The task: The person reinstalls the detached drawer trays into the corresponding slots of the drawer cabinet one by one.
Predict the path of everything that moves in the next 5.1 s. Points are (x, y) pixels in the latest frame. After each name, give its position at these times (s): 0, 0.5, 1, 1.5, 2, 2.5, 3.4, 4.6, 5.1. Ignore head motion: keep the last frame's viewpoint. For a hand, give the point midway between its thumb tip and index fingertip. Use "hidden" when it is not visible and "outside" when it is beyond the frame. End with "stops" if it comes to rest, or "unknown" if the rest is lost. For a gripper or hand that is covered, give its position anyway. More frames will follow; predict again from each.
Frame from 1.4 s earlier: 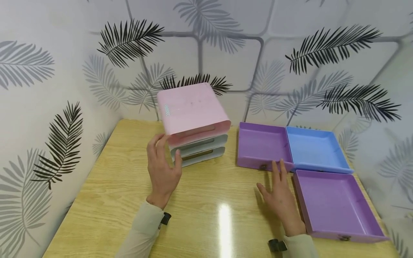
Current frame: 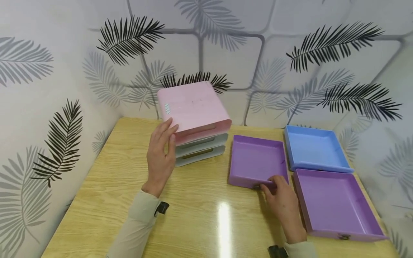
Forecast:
purple drawer tray: (257, 163) (255, 169) (255, 173) (252, 176) (235, 180) (223, 180) (213, 181) (208, 181) (209, 181)
right hand: (262, 179) (258, 187) (259, 192) (259, 196) (246, 198) (237, 198) (227, 199) (222, 200) (223, 198)

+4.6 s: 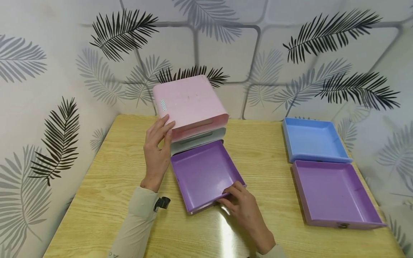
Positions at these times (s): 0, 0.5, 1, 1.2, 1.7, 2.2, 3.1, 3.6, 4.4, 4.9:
purple drawer tray: (206, 176) (208, 176) (207, 174) (207, 174) (206, 172) (206, 172) (205, 170) (205, 169) (204, 168) (203, 165)
right hand: (221, 193) (222, 192) (221, 190) (220, 189) (218, 186) (218, 184) (219, 181) (231, 175) (231, 171) (228, 167)

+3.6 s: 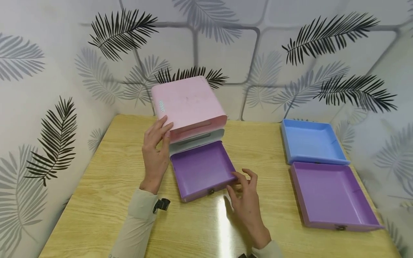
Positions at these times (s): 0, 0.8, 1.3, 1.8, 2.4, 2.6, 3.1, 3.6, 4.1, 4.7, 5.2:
purple drawer tray: (203, 170) (203, 169) (201, 166) (201, 165) (201, 164) (201, 163) stops
right hand: (229, 177) (230, 173) (226, 168) (225, 165) (225, 162) (225, 161) (225, 158) (224, 157) (224, 157) (222, 162) (215, 163)

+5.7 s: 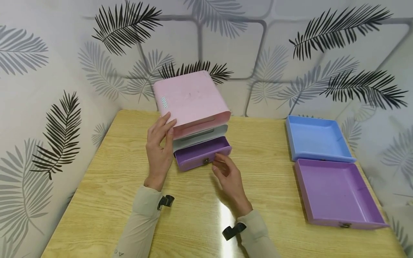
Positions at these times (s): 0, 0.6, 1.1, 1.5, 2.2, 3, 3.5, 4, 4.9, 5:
right hand: (214, 159) (214, 158) (213, 156) (212, 154) (211, 150) (212, 160) (217, 169) (233, 173) (272, 173) (280, 173)

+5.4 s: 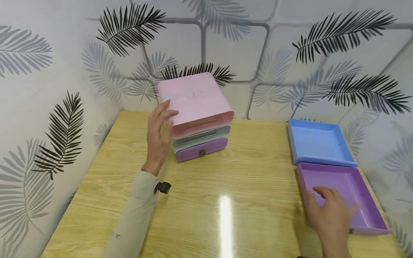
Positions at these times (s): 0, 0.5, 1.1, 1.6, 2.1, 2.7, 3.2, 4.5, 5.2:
purple drawer tray: (339, 199) (339, 198) (332, 192) (331, 191) (332, 191) (316, 185) (301, 182) (258, 174) (236, 170)
right hand: (304, 184) (322, 192) (328, 189) (343, 195) (339, 193) (322, 199) (301, 205) (267, 197) (250, 194)

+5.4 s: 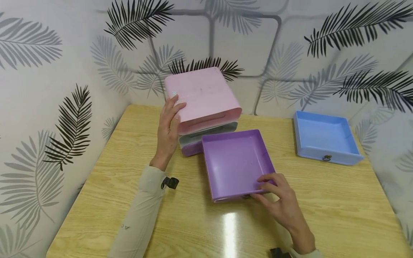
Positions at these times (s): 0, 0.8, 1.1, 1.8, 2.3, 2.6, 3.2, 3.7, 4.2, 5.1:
purple drawer tray: (238, 165) (224, 161) (223, 161) (219, 160) (216, 158) (216, 156) (216, 154) (215, 154) (216, 153) (213, 150)
right hand: (253, 191) (240, 184) (239, 184) (236, 183) (232, 180) (233, 175) (233, 170) (233, 169) (234, 166) (235, 153)

